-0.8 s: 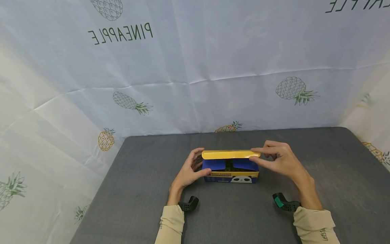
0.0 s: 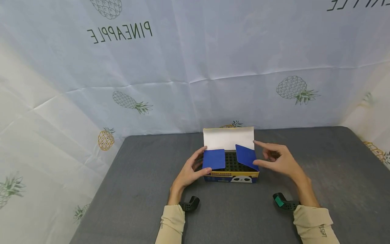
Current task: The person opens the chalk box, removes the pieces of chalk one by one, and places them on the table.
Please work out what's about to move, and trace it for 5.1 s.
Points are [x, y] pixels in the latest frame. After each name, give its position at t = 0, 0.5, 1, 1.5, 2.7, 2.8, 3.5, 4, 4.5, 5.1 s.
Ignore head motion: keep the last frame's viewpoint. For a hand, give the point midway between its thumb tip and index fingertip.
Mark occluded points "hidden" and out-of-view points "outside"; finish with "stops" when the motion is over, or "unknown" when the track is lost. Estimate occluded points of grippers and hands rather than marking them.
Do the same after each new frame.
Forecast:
left hand: [209, 158] [209, 158] [210, 159] [209, 154] [199, 159] [200, 162] [208, 161] stops
right hand: [256, 154] [253, 158] [252, 159] [251, 159] [252, 159] [252, 159] [252, 159] [252, 157] [239, 155] [259, 152]

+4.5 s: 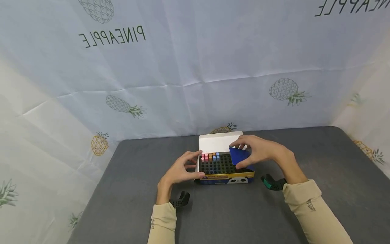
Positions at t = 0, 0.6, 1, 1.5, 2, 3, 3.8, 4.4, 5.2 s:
right hand: [234, 157] [254, 154] [261, 162] [257, 166] [255, 165] [251, 155] [223, 151] [218, 160] [217, 156]

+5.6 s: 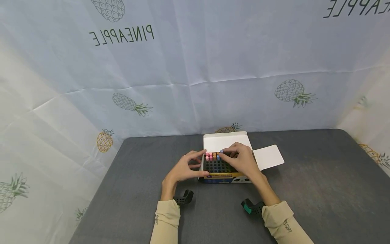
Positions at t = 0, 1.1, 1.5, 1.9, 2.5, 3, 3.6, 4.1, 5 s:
blue chalk stick: [222, 153] [228, 158] [233, 166] [243, 168] [269, 181] [287, 188] stops
right hand: [221, 156] [228, 155] [234, 166] [245, 169] [271, 181] [287, 187] [286, 179] stops

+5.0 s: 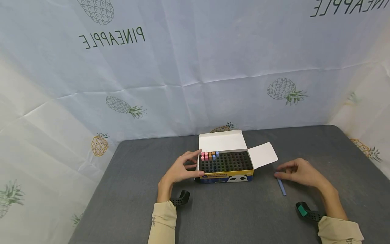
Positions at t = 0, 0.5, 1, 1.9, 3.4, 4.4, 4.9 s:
right hand: [279, 175] [285, 162] [286, 149] [224, 151] [217, 154] [215, 148] [219, 150]

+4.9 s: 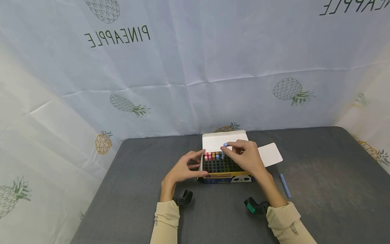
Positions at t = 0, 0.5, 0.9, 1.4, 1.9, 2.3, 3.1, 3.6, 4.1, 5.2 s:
blue chalk stick: [224, 150] [228, 159] [234, 167] [248, 177] [271, 185] [296, 184] stops
right hand: [223, 150] [228, 157] [235, 168] [249, 178] [274, 185] [297, 180] [294, 175] [292, 175] [290, 178] [293, 172]

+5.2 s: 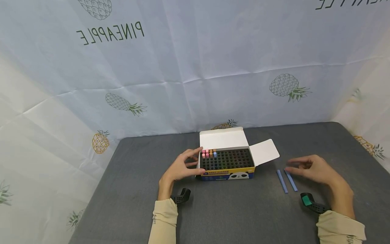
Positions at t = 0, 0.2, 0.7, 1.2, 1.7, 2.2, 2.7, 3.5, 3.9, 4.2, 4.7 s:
right hand: [290, 168] [292, 164] [296, 154] [284, 144] [260, 144] [248, 145] [228, 148] [216, 156] [215, 157] [215, 156] [214, 151]

